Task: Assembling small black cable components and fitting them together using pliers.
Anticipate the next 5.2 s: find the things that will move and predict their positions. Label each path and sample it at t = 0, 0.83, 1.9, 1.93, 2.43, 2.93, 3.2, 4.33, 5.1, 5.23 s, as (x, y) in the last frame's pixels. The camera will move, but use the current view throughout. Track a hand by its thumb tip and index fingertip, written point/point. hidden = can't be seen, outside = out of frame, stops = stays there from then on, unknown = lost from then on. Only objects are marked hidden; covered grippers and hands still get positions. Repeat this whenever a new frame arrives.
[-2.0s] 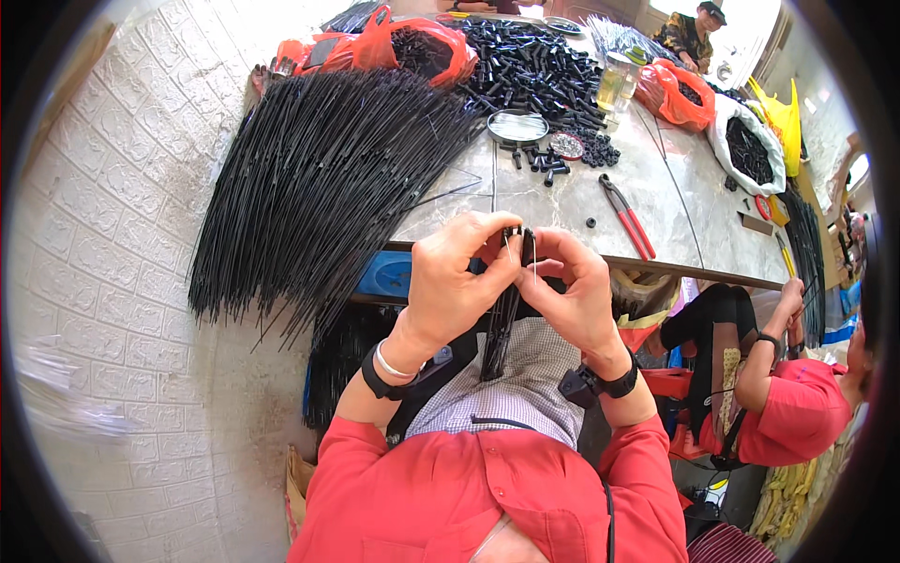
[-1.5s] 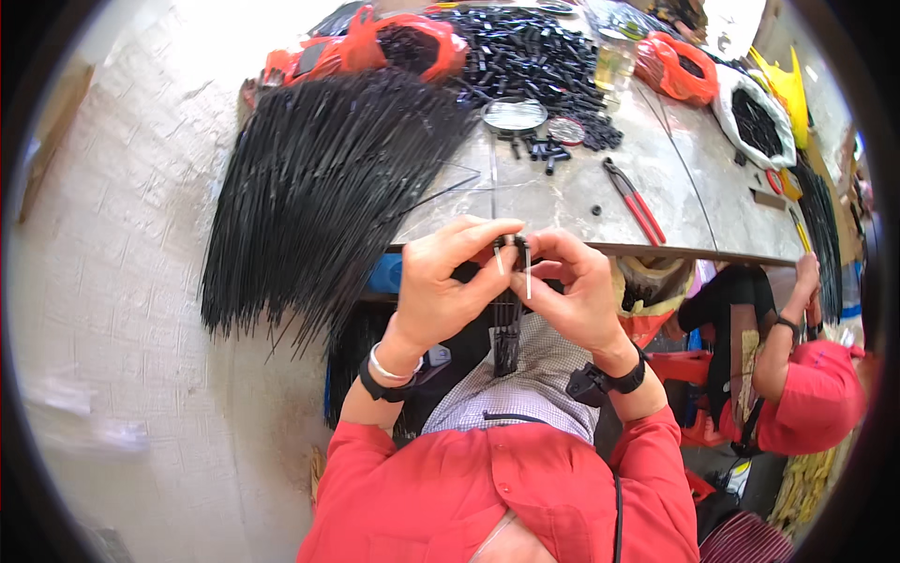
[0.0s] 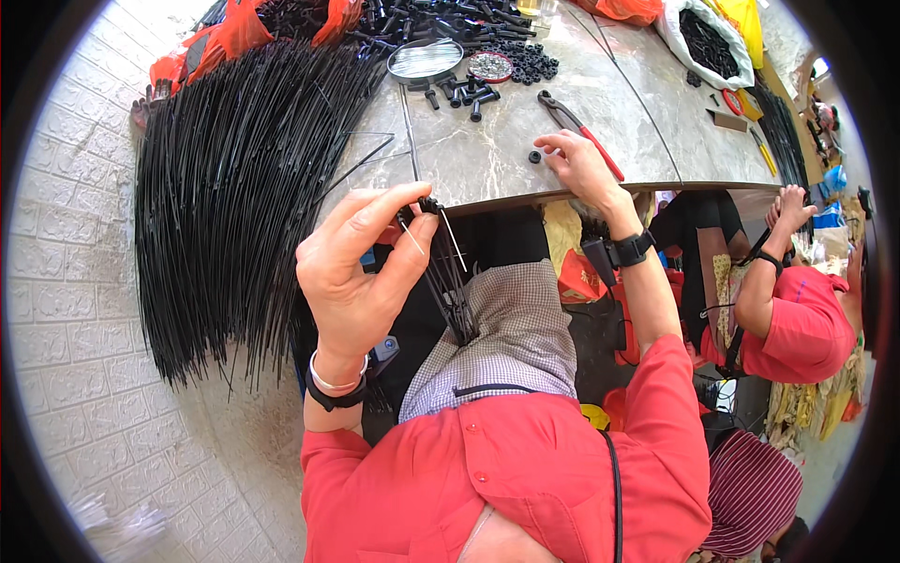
bundle of black rods tied with wire: (444, 274) (446, 307) (437, 319) (437, 320) (434, 323) (426, 318) (438, 314) (486, 297) (476, 293) (475, 295)
small black round cap: (534, 156) (455, 201) (433, 203) (434, 204) (420, 209) (401, 216) (402, 221) (441, 189) (434, 181) (433, 181)
left hand: (423, 226)/(419, 183) (448, 224)/(450, 175) (421, 237)/(423, 192) (422, 238)/(424, 192) (423, 238)/(417, 190) (404, 243)/(408, 203) (406, 249)/(416, 202) (447, 204)/(459, 166) (441, 203)/(445, 158) (443, 206)/(445, 159)
right hand: (546, 157)/(539, 144) (484, 225)/(471, 193) (469, 244)/(433, 186) (465, 241)/(435, 182) (444, 225)/(422, 209) (430, 243)/(425, 215) (437, 253)/(445, 230) (475, 230)/(488, 217) (465, 223)/(474, 214) (463, 227)/(472, 217)

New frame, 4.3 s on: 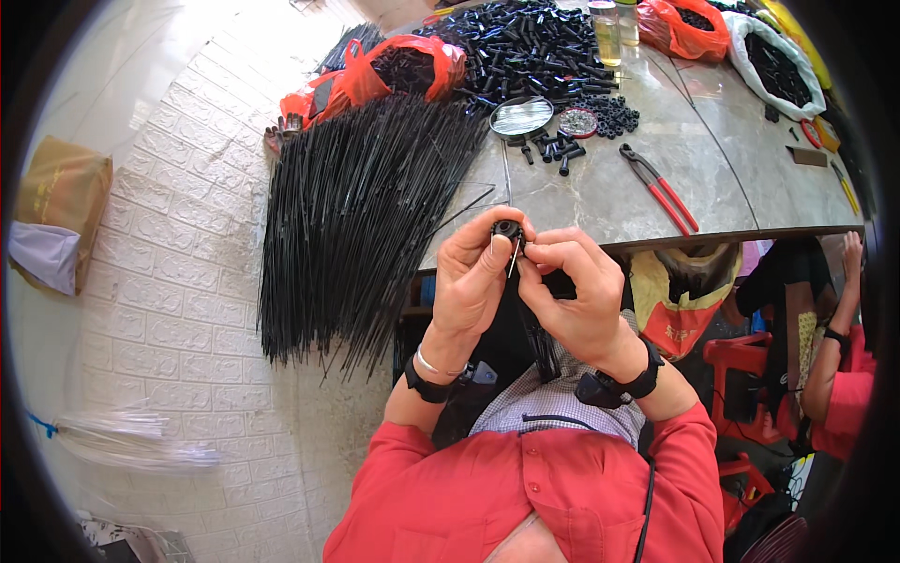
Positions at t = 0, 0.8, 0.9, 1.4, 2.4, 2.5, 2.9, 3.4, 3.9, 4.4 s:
bundle of black rods tied with wire: (532, 317) (528, 314) (527, 316) (523, 307) (526, 317) (528, 316) (528, 310) (528, 309) (521, 317) (513, 321)
small black round cap: (508, 229) (505, 223) (505, 223) (507, 221) (543, 224) (546, 223) (546, 217) (545, 217) (522, 226) (503, 237)
left hand: (505, 240)/(520, 211) (505, 239)/(511, 205) (508, 243)/(512, 206) (499, 241)/(504, 203) (536, 247)/(551, 204) (533, 234)/(553, 205) (535, 231)/(550, 200) (537, 243)/(546, 204) (530, 253)/(532, 214) (516, 257)/(520, 221)
right hand: (530, 263)/(537, 252) (524, 257)/(528, 249) (522, 260)/(526, 252) (526, 256)/(527, 247) (552, 259)/(554, 237) (556, 259)/(554, 238) (549, 255)/(544, 239) (542, 255)/(541, 237) (525, 268)/(531, 251) (513, 272)/(534, 268)

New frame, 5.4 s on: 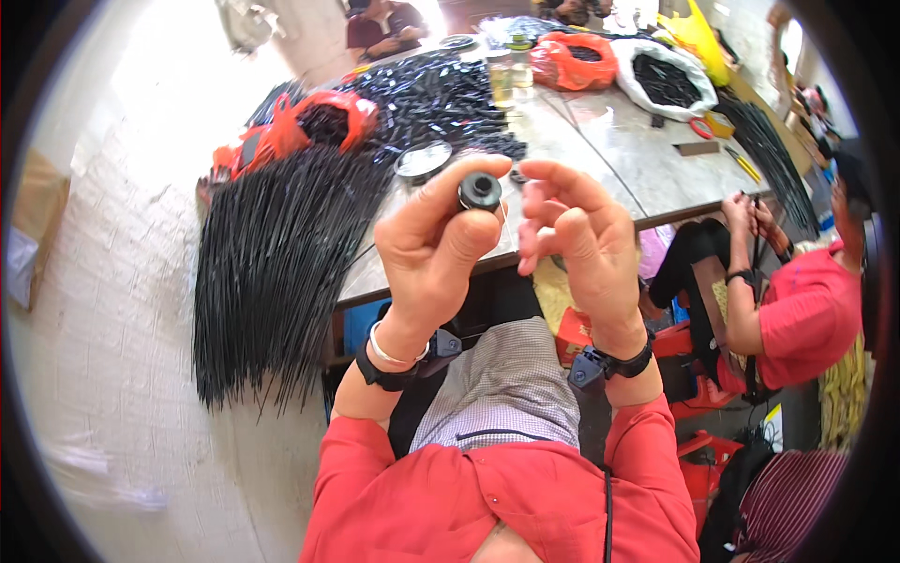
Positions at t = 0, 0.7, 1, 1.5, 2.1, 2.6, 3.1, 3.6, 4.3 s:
bundle of black rods tied with wire: (480, 200) (455, 261) (425, 254) (398, 249) (397, 243) (411, 255) (416, 260) (421, 278) (416, 264)
small black round cap: (480, 190) (456, 257) (427, 249) (400, 224) (395, 229) (409, 245) (416, 253) (419, 271) (415, 258)
red-handled pliers: (549, 198) (549, 198) (549, 198) (549, 198) (525, 237) (484, 301) (498, 299) (501, 296) (496, 305)
left hand: (488, 218)/(493, 163) (460, 271)/(464, 238) (424, 262)/(439, 235) (377, 223)/(421, 213) (373, 213)/(419, 228) (384, 227)/(431, 236) (397, 234)/(435, 247) (408, 254)/(435, 267) (406, 240)/(432, 248)
right hand: (550, 215)/(526, 169) (470, 271)/(471, 260) (439, 260)/(444, 256) (484, 206)/(481, 176) (529, 253)/(520, 252) (502, 305)/(476, 313) (510, 320)/(516, 325) (522, 307)/(519, 284) (514, 320)/(508, 340)

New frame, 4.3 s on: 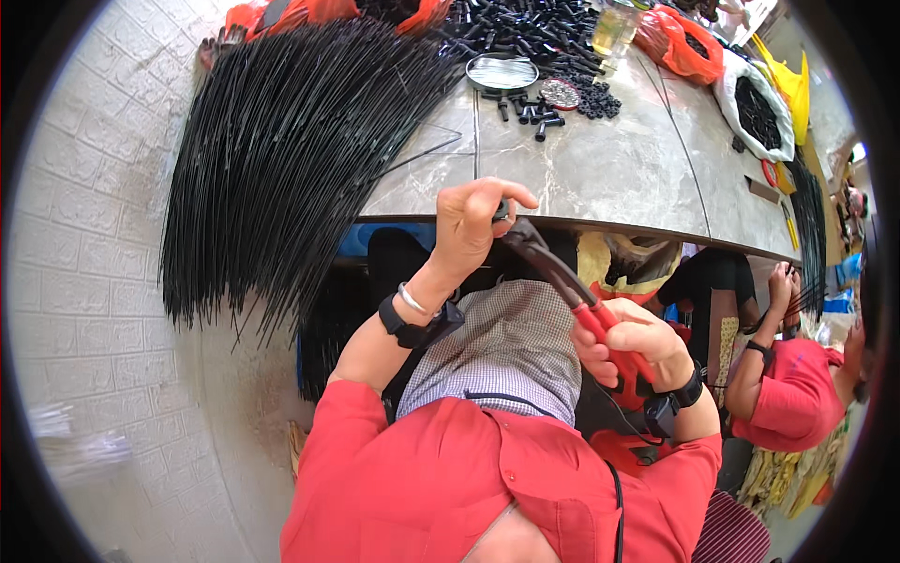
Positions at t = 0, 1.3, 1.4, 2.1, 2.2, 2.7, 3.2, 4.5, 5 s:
bundle of black rods tied with wire: (501, 218) (509, 206) (509, 206) (505, 206) (500, 205) (510, 212) (503, 210) (510, 212) (462, 179)
small black round cap: (501, 210) (510, 198) (510, 198) (506, 197) (501, 197) (511, 205) (503, 202) (511, 202) (456, 142)
red-handled pliers: (579, 298) (576, 283) (577, 282) (576, 284) (572, 285) (588, 281) (570, 286) (576, 280) (584, 247)
left hand: (499, 184)/(524, 203) (500, 171)/(527, 204) (500, 172)/(526, 205) (496, 169)/(529, 203) (491, 169)/(524, 202) (501, 179)/(529, 210) (490, 179)/(521, 206) (498, 179)/(528, 207) (453, 147)/(482, 135)
right hand: (604, 331)/(583, 344) (586, 313)/(581, 286) (587, 314)/(577, 295) (582, 324)/(581, 305) (586, 322)/(578, 316) (596, 301)/(596, 269) (574, 309)/(571, 265) (580, 306)/(580, 274) (590, 267)/(584, 239)

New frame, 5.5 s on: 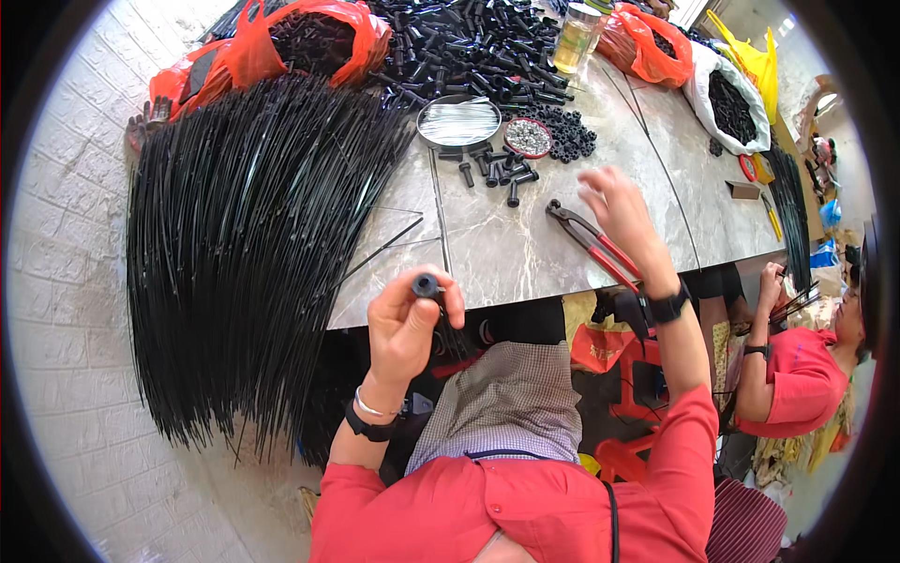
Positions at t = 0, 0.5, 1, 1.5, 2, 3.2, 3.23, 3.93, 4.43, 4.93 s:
bundle of black rods tied with wire: (443, 321) (444, 297) (450, 300) (452, 308) (491, 377) (508, 388) (509, 389) (520, 385) (490, 360) (463, 332)
small black round cap: (425, 284) (442, 289) (449, 292) (448, 285) (494, 337) (514, 362) (514, 363) (524, 365) (487, 326) (464, 313)
red-handled pliers: (596, 243) (596, 243) (596, 243) (596, 243) (596, 243) (596, 243) (596, 243) (596, 243) (593, 245) (596, 296)
tiny silver metal sleeve: hidden hidden (536, 122) (557, 158) (516, 347) (531, 371) (531, 372) hidden hidden hidden
left hand: (428, 309)/(447, 281) (443, 308)/(465, 280) (450, 315)/(471, 280) (454, 306)/(470, 275) (500, 361)/(509, 311) (524, 384)/(532, 337) (525, 385)/(533, 338) (529, 382)/(543, 343) (488, 344)/(507, 306) (449, 280)/(470, 298)
right hand: (584, 194)/(581, 176) (534, 139)/(530, 135) (543, 119)/(537, 117) (568, 162)/(559, 155) (532, 352)/(555, 310) (544, 378)/(566, 356) (544, 379)/(566, 356) (549, 372)/(552, 331) (574, 273)/(595, 232) (605, 325)/(596, 321)

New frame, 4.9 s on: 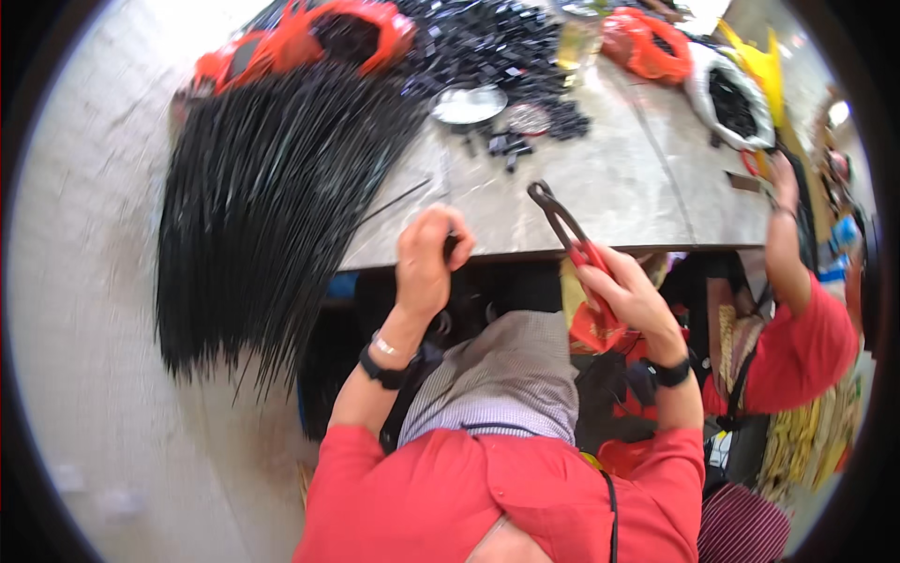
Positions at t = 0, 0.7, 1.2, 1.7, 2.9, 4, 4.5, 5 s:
bundle of black rods tied with wire: (449, 260) (456, 279) (462, 289) (457, 285) (372, 252) (379, 423) hidden hidden
small black round cap: (450, 243) (455, 262) (462, 277) (455, 273) (370, 235) hidden hidden hidden
red-handled pliers: (578, 249) (538, 337) (539, 349) (548, 350) (592, 204) (580, 223) stops
left hand: (436, 211)/(456, 234) (433, 231)/(483, 256) (442, 249)/(486, 277) (436, 245)/(486, 268) (425, 228)/(427, 211) (384, 435)/(371, 426) (375, 422)/(364, 414) (407, 494)/(406, 496)
right hand: (585, 272)/(578, 271) (564, 353)/(532, 343) (564, 367)/(543, 374) (581, 365)/(548, 355) (595, 222)/(599, 199) (405, 413)/(395, 361) (579, 352)/(580, 353) (566, 397)/(564, 392)

